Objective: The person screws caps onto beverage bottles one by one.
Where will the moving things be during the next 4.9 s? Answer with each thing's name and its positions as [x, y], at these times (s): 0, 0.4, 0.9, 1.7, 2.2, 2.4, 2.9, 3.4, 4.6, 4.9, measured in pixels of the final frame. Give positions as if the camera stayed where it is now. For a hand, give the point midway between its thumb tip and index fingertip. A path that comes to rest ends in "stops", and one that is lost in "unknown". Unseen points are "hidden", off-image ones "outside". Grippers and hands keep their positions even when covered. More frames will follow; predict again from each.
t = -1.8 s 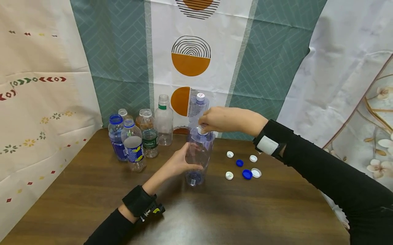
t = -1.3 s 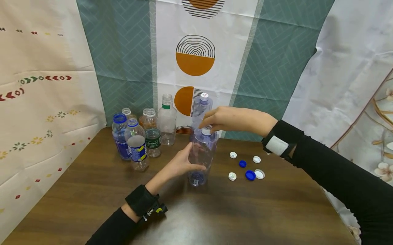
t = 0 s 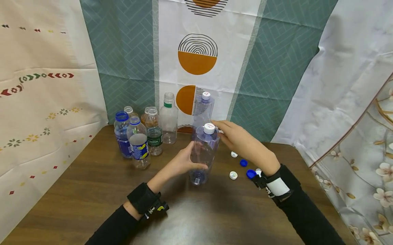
tall clear bluish bottle: [203, 154] [204, 155] [204, 155] [210, 154] [217, 139] [223, 129] [232, 120] [227, 121] [229, 126] [229, 126]
white bottle cap: [209, 127] [209, 127] [209, 128] [215, 127] [220, 110] [230, 102] [238, 96] [233, 97] [235, 102] [235, 102]
left hand: [203, 157] [203, 157] [203, 156] [209, 154] [216, 137] [222, 128] [229, 118] [225, 119] [220, 147] [202, 153]
right hand: [214, 130] [221, 154] [219, 171] [223, 172] [223, 171] [224, 171] [225, 170] [224, 170] [220, 174] [220, 174]

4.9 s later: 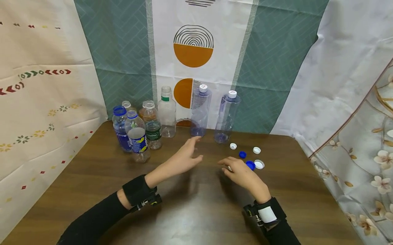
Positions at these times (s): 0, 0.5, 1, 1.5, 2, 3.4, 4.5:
small bottle with blue and yellow label: [137, 137] [137, 137] [137, 137] [136, 138] [137, 138] [197, 135] [213, 150]
left hand: [199, 146] [144, 126] [123, 126] [132, 128] [133, 128] [197, 129] [213, 147]

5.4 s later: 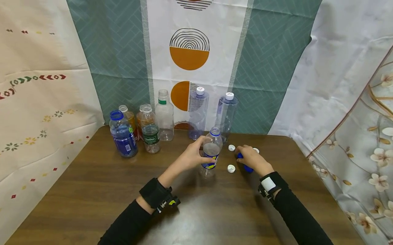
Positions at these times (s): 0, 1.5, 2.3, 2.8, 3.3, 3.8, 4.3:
small blue bottle cap: [239, 156] [230, 131] [217, 127] [215, 129] stops
right hand: [235, 157] [226, 132] [215, 129] [214, 131] stops

